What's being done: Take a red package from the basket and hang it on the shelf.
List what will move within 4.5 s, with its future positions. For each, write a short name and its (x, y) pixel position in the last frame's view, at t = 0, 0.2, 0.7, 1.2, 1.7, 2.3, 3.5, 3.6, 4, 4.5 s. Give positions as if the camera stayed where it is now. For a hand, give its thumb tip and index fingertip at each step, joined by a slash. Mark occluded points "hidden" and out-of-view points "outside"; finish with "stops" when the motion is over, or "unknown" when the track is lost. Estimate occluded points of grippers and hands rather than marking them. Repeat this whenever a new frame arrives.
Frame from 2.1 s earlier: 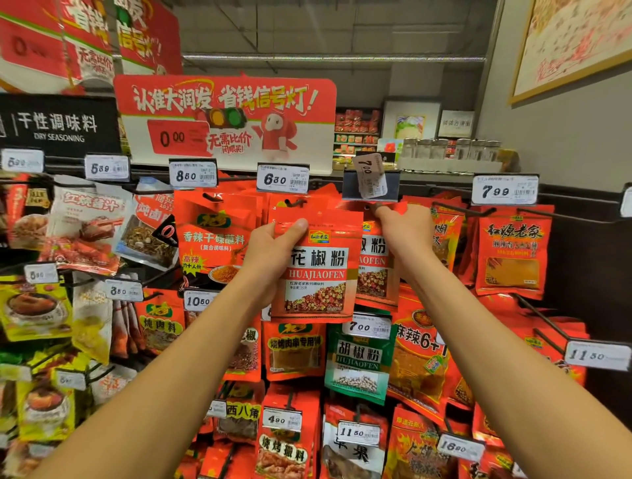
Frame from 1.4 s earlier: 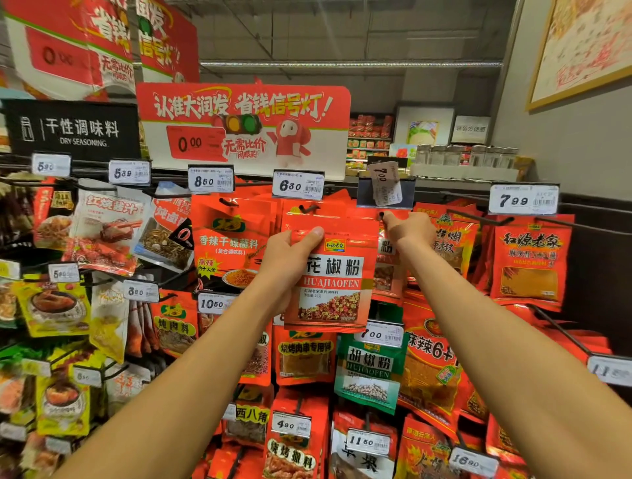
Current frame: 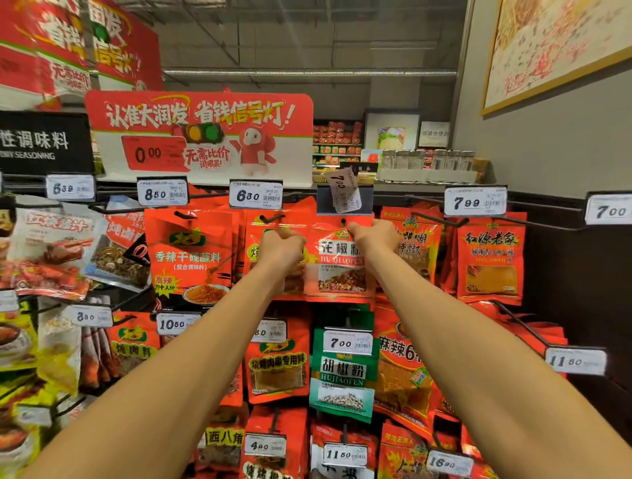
left hand: (301, 242)/(303, 239) (301, 245)/(304, 246) (285, 338)/(295, 341) outside outside outside outside outside outside outside
right hand: (348, 220)/(361, 225) (356, 224)/(360, 238) (381, 357)/(378, 363) outside outside outside outside outside outside outside

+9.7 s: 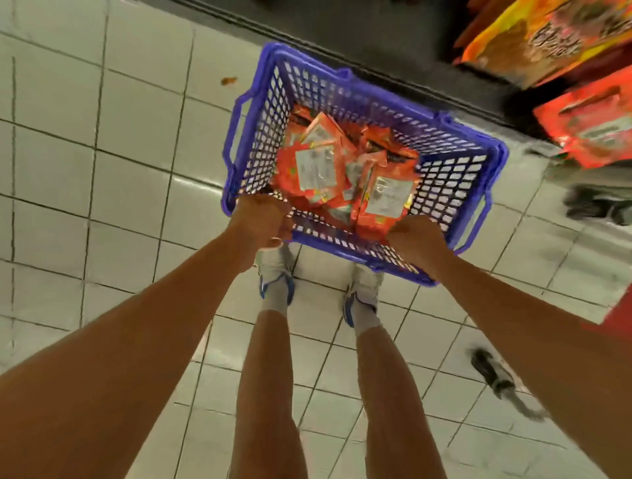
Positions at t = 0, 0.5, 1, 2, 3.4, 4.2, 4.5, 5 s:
red Sichuan pepper powder packet: (387, 201) (385, 203) (344, 220) (329, 177) hidden hidden hidden hidden
red Sichuan pepper powder packet: hidden hidden (382, 182) (364, 193) hidden hidden hidden hidden
left hand: (278, 206)/(291, 209) (306, 205)/(314, 207) (328, 215)/(344, 191) (308, 186)/(309, 174) unknown
right hand: (394, 234)/(395, 245) (381, 204)/(409, 200) (351, 211)/(343, 207) (384, 210)/(361, 185) unknown

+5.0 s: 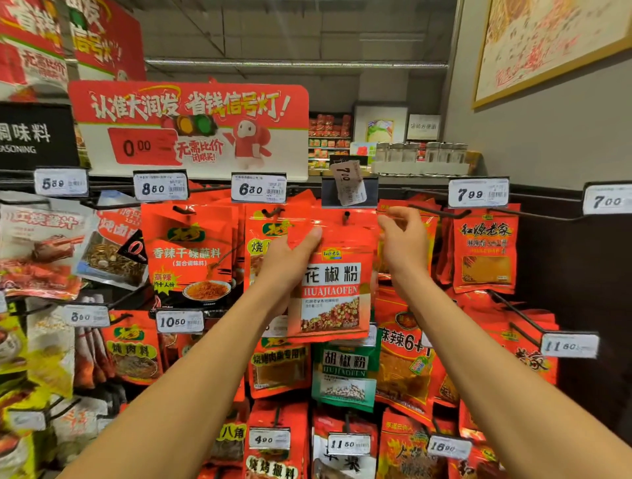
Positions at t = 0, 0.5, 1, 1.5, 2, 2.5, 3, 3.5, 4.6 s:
red Sichuan pepper powder packet: (332, 281) (345, 265) (341, 258) (342, 291) hidden hidden hidden hidden hidden
left hand: (320, 230)/(319, 238) (335, 215)/(331, 223) (320, 215)/(314, 225) (269, 477)/outside outside outside outside outside outside
right hand: (377, 214)/(382, 213) (358, 215)/(360, 227) (369, 214)/(368, 229) outside outside outside outside outside outside

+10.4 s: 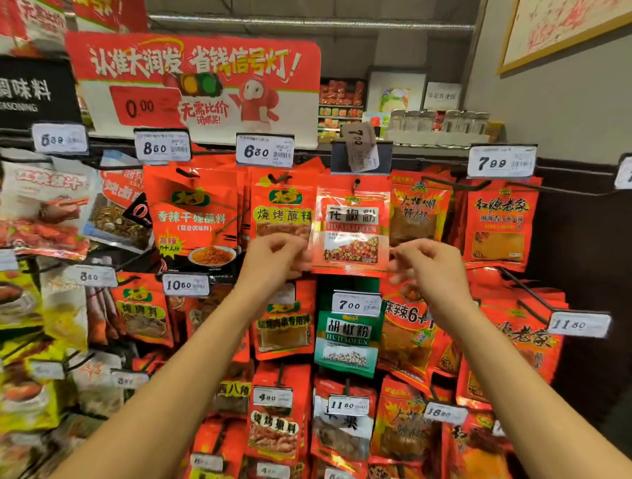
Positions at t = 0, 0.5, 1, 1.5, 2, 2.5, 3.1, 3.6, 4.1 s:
bunch of red pepper powder packets: hidden outside outside outside outside outside outside outside (285, 357)
red Sichuan pepper powder packet: hidden outside outside outside outside outside outside outside (375, 364)
left hand: (305, 241)/(313, 248) outside outside outside outside outside outside outside (277, 357)/(276, 344)
right hand: (401, 252)/(394, 260) outside outside outside outside outside outside outside (380, 317)/(378, 318)

